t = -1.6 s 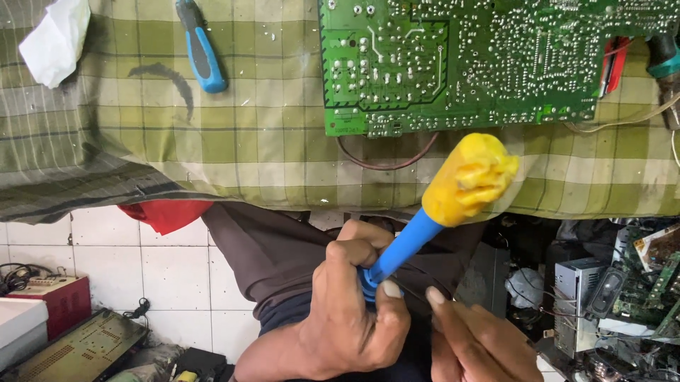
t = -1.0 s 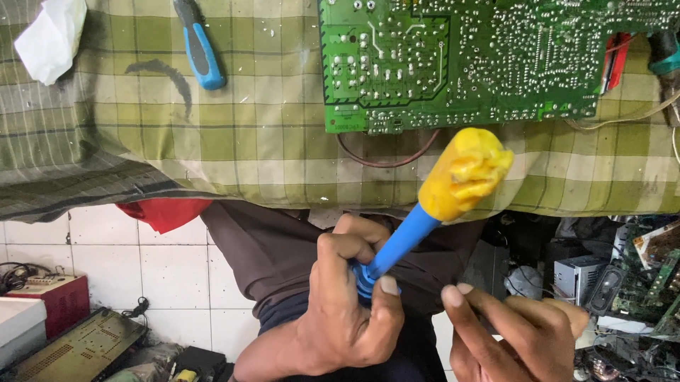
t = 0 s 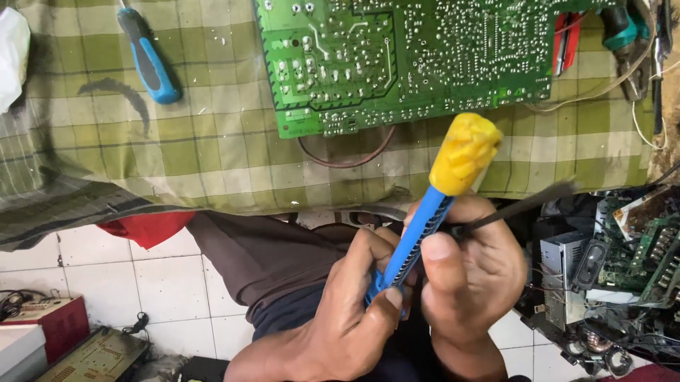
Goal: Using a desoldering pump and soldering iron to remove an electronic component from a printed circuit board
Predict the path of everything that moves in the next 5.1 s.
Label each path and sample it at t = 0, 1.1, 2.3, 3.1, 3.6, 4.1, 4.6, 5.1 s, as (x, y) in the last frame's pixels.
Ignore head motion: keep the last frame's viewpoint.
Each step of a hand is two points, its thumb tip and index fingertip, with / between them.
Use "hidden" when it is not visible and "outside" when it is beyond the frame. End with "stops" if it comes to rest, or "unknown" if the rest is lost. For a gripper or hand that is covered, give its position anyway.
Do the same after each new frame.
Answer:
blue desoldering pump with yellow cap: (416, 236) (462, 228) (474, 228) (491, 250) (452, 216) (409, 188) (374, 183) (354, 191)
thin dark flathead screwdriver: (499, 215) (550, 185) (551, 188) (572, 255) (516, 170) (496, 178) (429, 277) (422, 283)
left hand: (395, 285)/(389, 283) (428, 298)/(413, 236) (453, 321)/(441, 259) (456, 293)/(443, 270) (424, 259)/(424, 245) (387, 240)/(387, 218) (350, 240)/(353, 214) (335, 249)/(334, 223)
right hand: (432, 240)/(423, 213) (486, 227)/(473, 202) (493, 234)/(490, 209) (512, 257)/(506, 227) (481, 212)/(467, 183) (480, 247)/(501, 199) (448, 298)/(443, 283) (435, 304)/(435, 288)

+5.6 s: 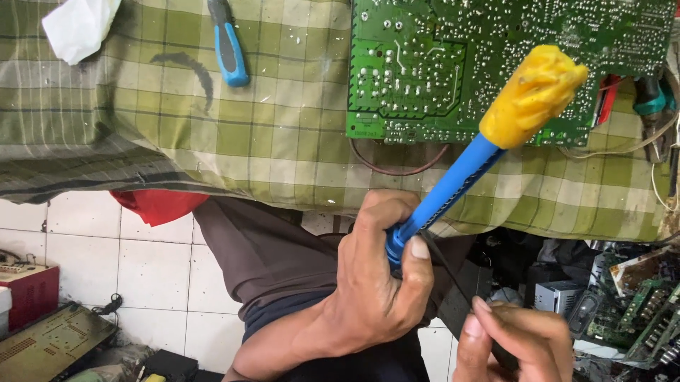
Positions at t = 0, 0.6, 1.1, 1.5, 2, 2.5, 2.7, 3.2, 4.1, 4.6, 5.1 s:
blue desoldering pump with yellow cap: (444, 192) (429, 187) (417, 184) (416, 187) (431, 201) (423, 185) (425, 185) (423, 181) (468, 211) (474, 216) (477, 235)
thin dark flathead screwdriver: (463, 294) (451, 294) (444, 294) (443, 289) (431, 284) (435, 267) (438, 267) (445, 257) (512, 207) (580, 220) (559, 230)
left hand: (416, 241)/(411, 217) (406, 238)/(399, 218) (392, 236)/(387, 219) (389, 236)/(385, 214) (393, 243)/(385, 219) (392, 229)/(387, 206) (395, 228)/(388, 202) (397, 226)/(391, 203) (440, 260)/(431, 237) (439, 267)/(431, 241) (445, 280)/(436, 248)
right hand: (478, 316)/(477, 300) (465, 316)/(465, 303) (459, 311)/(458, 301) (456, 308)/(454, 300) (436, 305)/(428, 272) (453, 285)/(442, 261) (459, 286)/(449, 262) (482, 274)/(462, 256) (477, 227)/(482, 213) (494, 240)/(488, 214) (478, 245)/(474, 224)

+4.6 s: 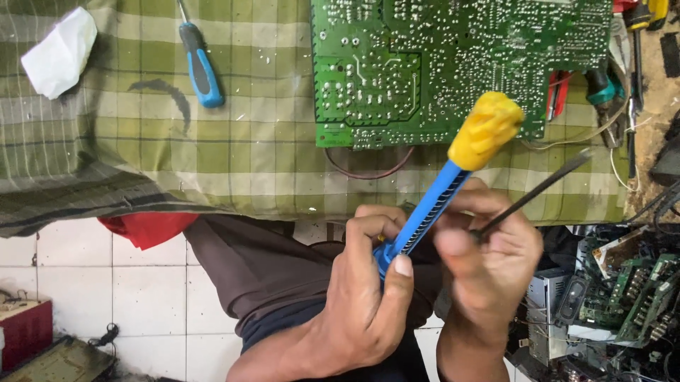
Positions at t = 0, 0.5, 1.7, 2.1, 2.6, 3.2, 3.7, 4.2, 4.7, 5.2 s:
blue desoldering pump with yellow cap: (427, 210) (434, 228) (460, 240) (457, 245) (459, 246) (466, 248) (468, 247) (454, 231) (440, 224) (440, 230)
thin dark flathead screwdriver: (517, 205) (503, 215) (534, 226) (494, 238) (503, 231) (556, 221) (541, 225) (518, 244) (474, 288) (465, 303)
left hand: (398, 260)/(394, 237) (408, 272)/(401, 243) (425, 315)/(430, 255) (425, 316)/(421, 248) (428, 315)/(426, 259) (430, 324)/(422, 263) (433, 325)/(426, 267) (425, 315)/(413, 254) (410, 319)/(407, 248) (409, 322)/(394, 252)
right hand: (446, 230)/(443, 208) (433, 236)/(433, 218) (487, 234)/(478, 216) (461, 257)/(462, 235) (472, 248)/(465, 228) (514, 240)/(512, 215) (546, 246)/(486, 229) (515, 278)/(480, 252) (482, 299)/(477, 279) (482, 305)/(474, 290)

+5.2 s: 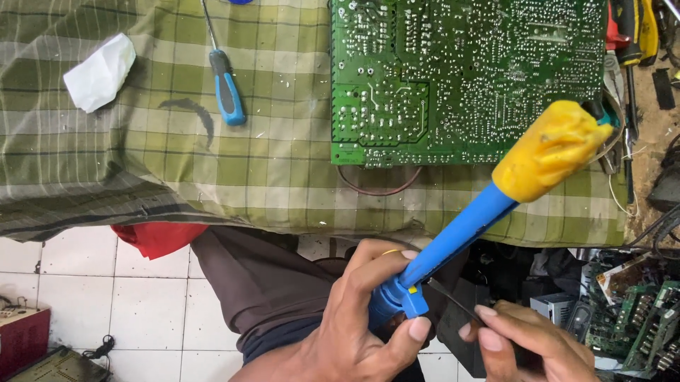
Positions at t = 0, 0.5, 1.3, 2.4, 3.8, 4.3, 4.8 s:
blue desoldering pump with yellow cap: (452, 239) (453, 240) (453, 246) (423, 217) (487, 264) (442, 242) (426, 243)
thin dark flathead screwdriver: (472, 314) (474, 315) (471, 314) (463, 294) (571, 240) (540, 276) (453, 313)
left hand: (422, 323)/(408, 258) (420, 314)/(403, 260) (418, 306)/(397, 257) (418, 289)/(398, 242) (465, 333)/(449, 281) (422, 286)/(409, 265) (398, 287)/(385, 268)
right hand: (489, 317)/(481, 302) (494, 325)/(483, 303) (484, 321)/(470, 294) (495, 319)/(493, 295) (508, 262)/(508, 237) (524, 287)/(517, 247) (478, 331)/(464, 302)

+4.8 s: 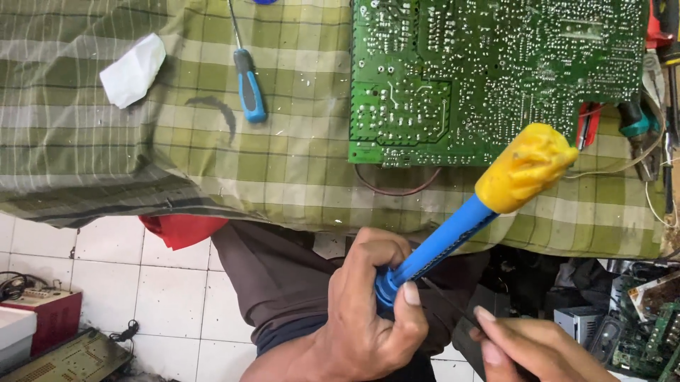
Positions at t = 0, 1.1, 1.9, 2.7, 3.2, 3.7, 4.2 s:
blue desoldering pump with yellow cap: (441, 242) (441, 251) (422, 244) (420, 248) (434, 262) (437, 259) (420, 247)
thin dark flathead screwdriver: (467, 317) (462, 327) (439, 310) (434, 310) (457, 323) (453, 325) (437, 315)
right hand: (494, 337)/(480, 307) (490, 350)/(488, 308) (440, 321)/(462, 311) (450, 318)/(438, 307) (480, 341)/(475, 314) (476, 341)/(475, 313) (451, 340)/(452, 310)

